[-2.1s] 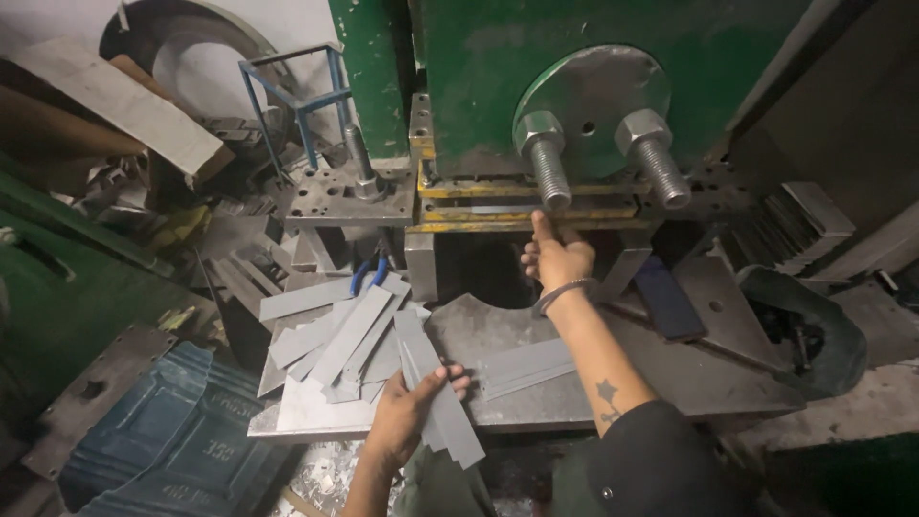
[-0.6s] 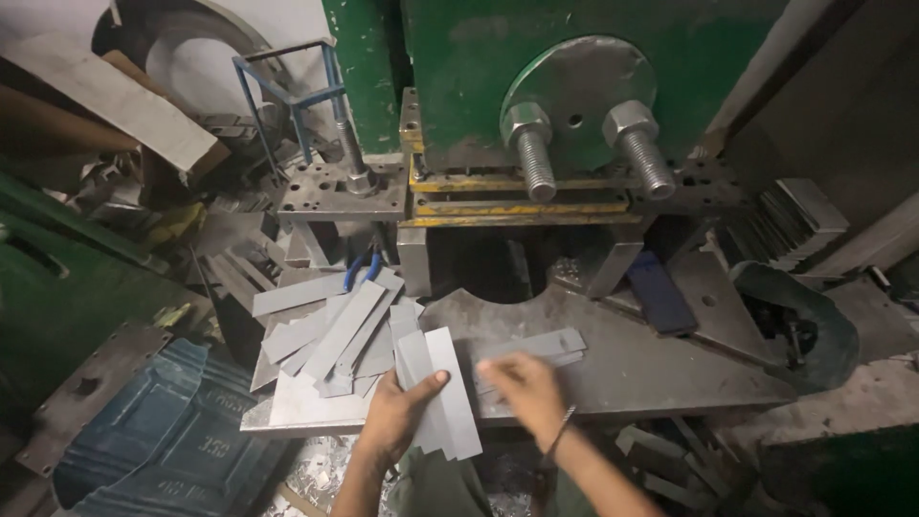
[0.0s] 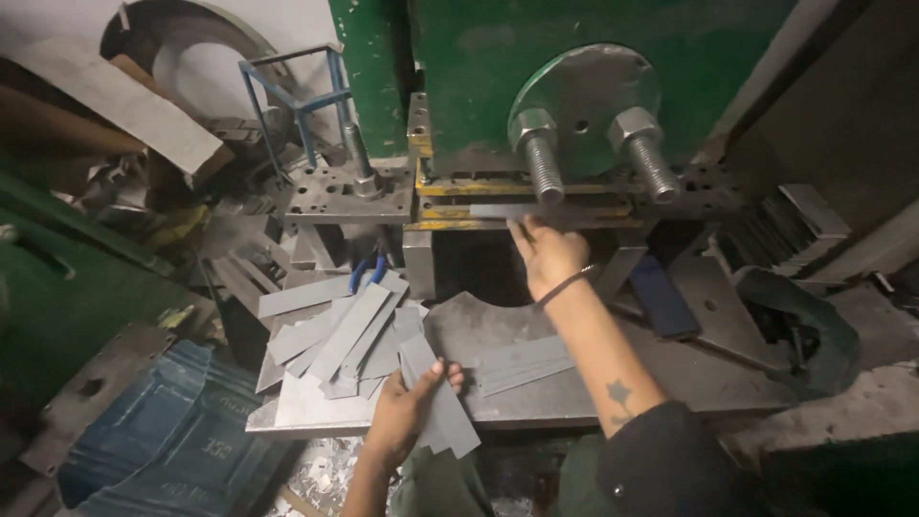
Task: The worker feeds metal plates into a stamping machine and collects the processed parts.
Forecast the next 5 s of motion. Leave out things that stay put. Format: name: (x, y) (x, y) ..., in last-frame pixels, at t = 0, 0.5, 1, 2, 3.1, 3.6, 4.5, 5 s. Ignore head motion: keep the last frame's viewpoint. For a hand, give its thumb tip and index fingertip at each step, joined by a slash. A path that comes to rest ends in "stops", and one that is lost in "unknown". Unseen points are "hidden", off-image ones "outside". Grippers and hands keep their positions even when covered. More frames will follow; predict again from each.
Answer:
bunch of grey metal plates: (437, 391) (438, 392) (436, 384) (423, 380) stops
grey metal plate: (526, 211) (522, 205) (522, 204) (530, 350) (530, 350) (530, 350) (530, 350) hidden
grey metal plate: hidden hidden hidden (454, 382) (524, 206) (522, 203) (525, 227) (526, 353)
right hand: (533, 223)/(538, 222) (535, 212)/(539, 216) (536, 215)/(537, 214) (545, 359)/(541, 362) (532, 215)/(535, 213) (532, 211)/(538, 215) (541, 245)/(538, 239) (501, 368)/(504, 371)

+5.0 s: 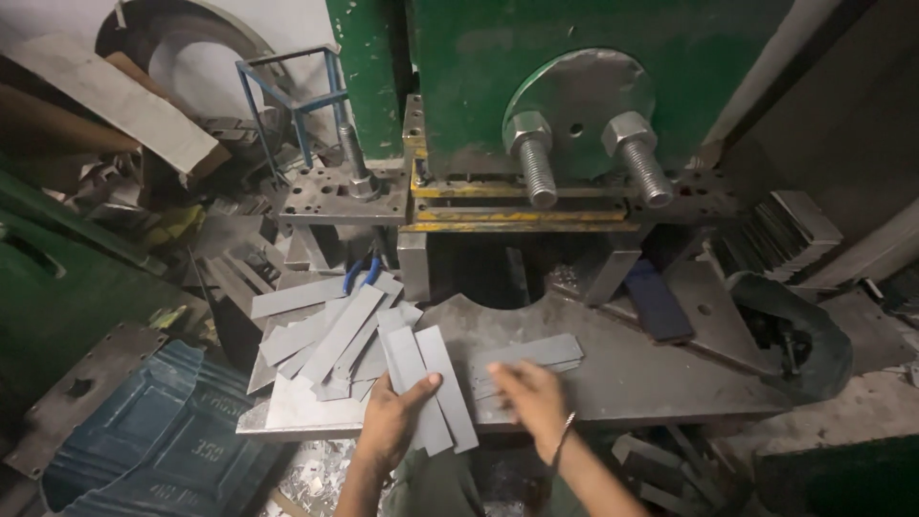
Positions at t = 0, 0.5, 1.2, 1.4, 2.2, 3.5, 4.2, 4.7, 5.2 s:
grey metal plate: (447, 389) (509, 240) (509, 212) (514, 210) hidden hidden (521, 357) stops
grey metal plate: hidden hidden hidden hidden hidden (499, 280) (518, 213) (519, 222) (520, 233)
left hand: (433, 380)/(422, 370) (425, 375)/(422, 363) (424, 375)/(420, 363) (423, 375)/(421, 363) (412, 377)/(415, 366) (426, 374)/(424, 361) (429, 376)/(427, 363) (420, 377)/(426, 365) (422, 385)/(423, 365)
right hand: (494, 372)/(497, 375) (525, 255)/(527, 253) (524, 222)/(531, 218) (526, 215)/(533, 217) (531, 219)/(534, 214) (505, 296)/(511, 289) (531, 222)/(535, 219) (529, 220)/(533, 225) (536, 252)/(533, 243)

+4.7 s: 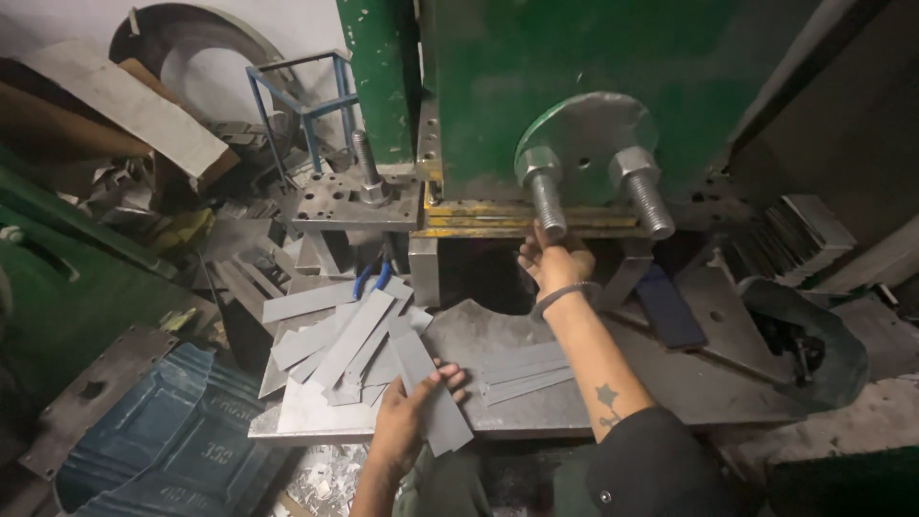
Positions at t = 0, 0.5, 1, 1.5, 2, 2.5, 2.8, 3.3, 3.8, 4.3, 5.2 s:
grey metal plate: (533, 228) (534, 238) (532, 359) (532, 359) (532, 359) (532, 359) (532, 359) (532, 359) (532, 359) hidden hidden
grey metal plate: hidden hidden (459, 385) (536, 235) (534, 218) (532, 218) (530, 221) (532, 229) (535, 236) (536, 353) (536, 353)
left hand: (433, 379)/(438, 368) (434, 388)/(435, 368) (446, 388)/(437, 378) (436, 378)/(438, 376) (438, 378)/(439, 375) (436, 377)/(439, 375) (430, 374)/(438, 374) (425, 392)/(427, 369) (437, 382)/(424, 380) (455, 392)/(439, 391) (439, 379)/(439, 372)
right hand: (542, 226)/(546, 231) (550, 258)/(546, 249) (508, 379)/(506, 385) (537, 246)/(538, 245) (540, 226)/(542, 227) (536, 225)/(537, 251) (535, 228)/(535, 252) (537, 237)/(537, 247) (545, 251)/(544, 252) (503, 367)/(507, 378) (471, 384)/(479, 368)

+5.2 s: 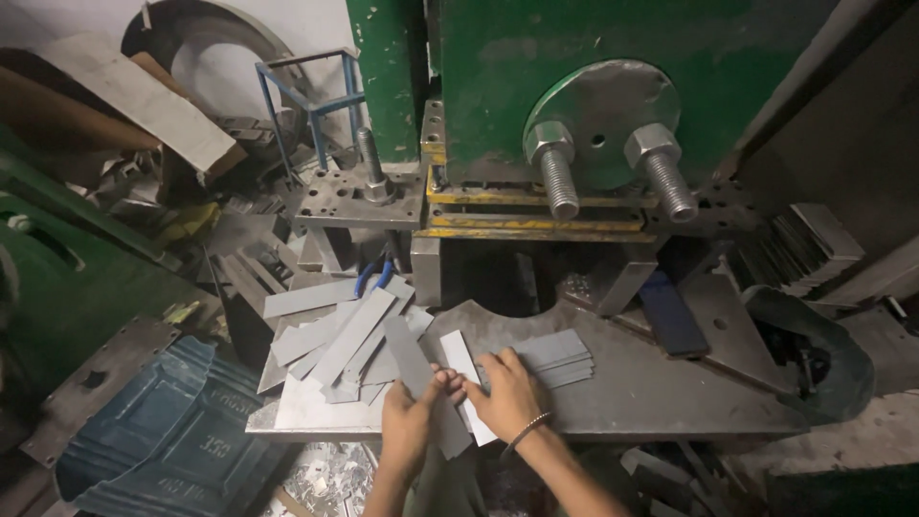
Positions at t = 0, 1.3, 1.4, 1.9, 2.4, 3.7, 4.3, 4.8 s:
grey metal plate: (470, 386) (507, 354) (507, 354) (507, 354) (507, 354) (507, 354) (538, 376) (547, 381)
grey metal plate: hidden (538, 228) (535, 226) (534, 222) (535, 220) (542, 352) hidden hidden
left hand: (439, 378)/(439, 371) (415, 375)/(423, 370) (415, 375)/(422, 371) (416, 374)/(421, 369) (419, 387)/(425, 364) (427, 381)/(427, 365) stops
right hand: (471, 384)/(480, 368) (541, 239)/(541, 238) (538, 234)/(539, 238) (538, 229)/(540, 231) (540, 227)/(543, 231) (532, 370)/(544, 376) (511, 403)/(516, 356) (501, 416)/(521, 362)

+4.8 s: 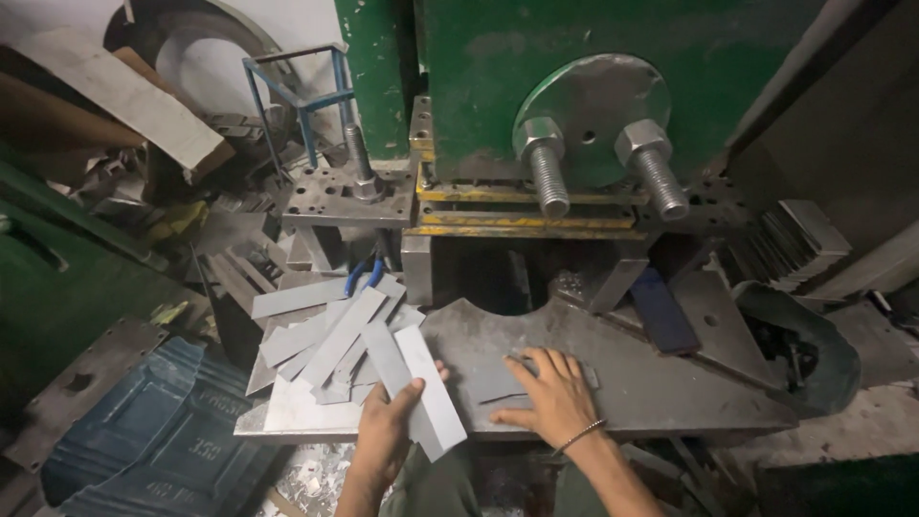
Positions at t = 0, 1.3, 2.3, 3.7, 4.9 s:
grey metal plate: (432, 386) (518, 218) hidden hidden (521, 355)
grey metal plate: hidden (435, 390) (436, 387) (512, 278) (517, 217)
right hand: (489, 412)/(509, 357) (535, 229)/(541, 227) (529, 227)/(532, 228) (505, 298)/(515, 290) (520, 225)/(522, 250)

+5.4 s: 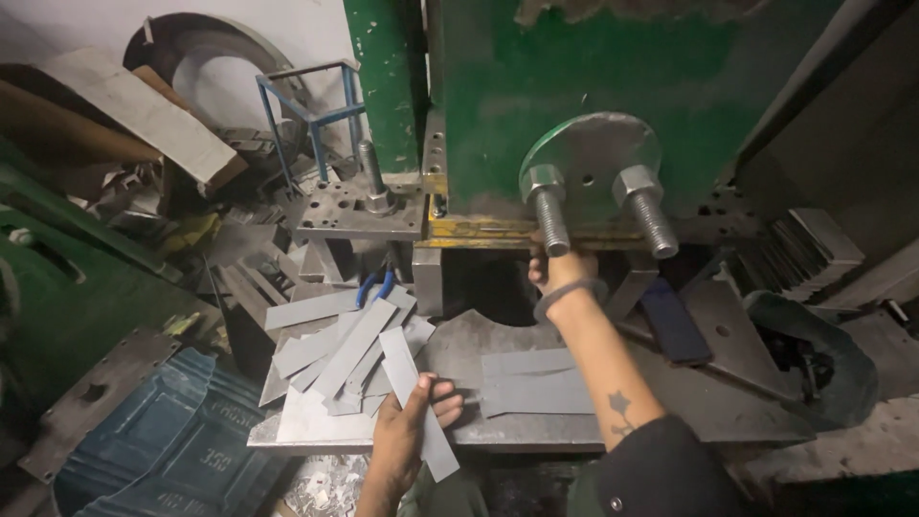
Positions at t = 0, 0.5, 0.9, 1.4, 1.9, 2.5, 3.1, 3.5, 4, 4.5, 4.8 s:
bunch of grey metal plates: (418, 404) (425, 393) (433, 390) (428, 391) (427, 393) (427, 389) (430, 388) (424, 386) (414, 388) stops
grey metal plate: (542, 288) (551, 349) (535, 361) (535, 361) (535, 361) (535, 361) (535, 361) (535, 361) hidden hidden hidden
grey metal plate: hidden hidden (457, 395) (467, 396) (530, 228) (534, 225) (538, 247) (541, 261) (534, 363) stops
grey metal plate: hidden hidden hidden hidden hidden hidden hidden (441, 385) (450, 397) (537, 253) (528, 226)
left hand: (422, 380)/(435, 380) (425, 396)/(432, 371) (447, 388)/(436, 386) (436, 384)/(436, 386) (425, 381)/(435, 380) (425, 380)/(436, 377) (423, 389)/(431, 384) (439, 389)/(430, 382) (450, 394)/(435, 385) (419, 374)/(434, 379) (420, 376)/(434, 380)
right hand: (544, 237)/(541, 236) (547, 349)/(543, 352) (480, 394)/(484, 395) (480, 398)/(480, 395) (536, 241)/(537, 242) (543, 233)/(544, 241) (541, 238)/(541, 246) (547, 273)/(542, 276) (501, 371)/(502, 379) (541, 268)/(543, 263) (534, 233)/(536, 237)

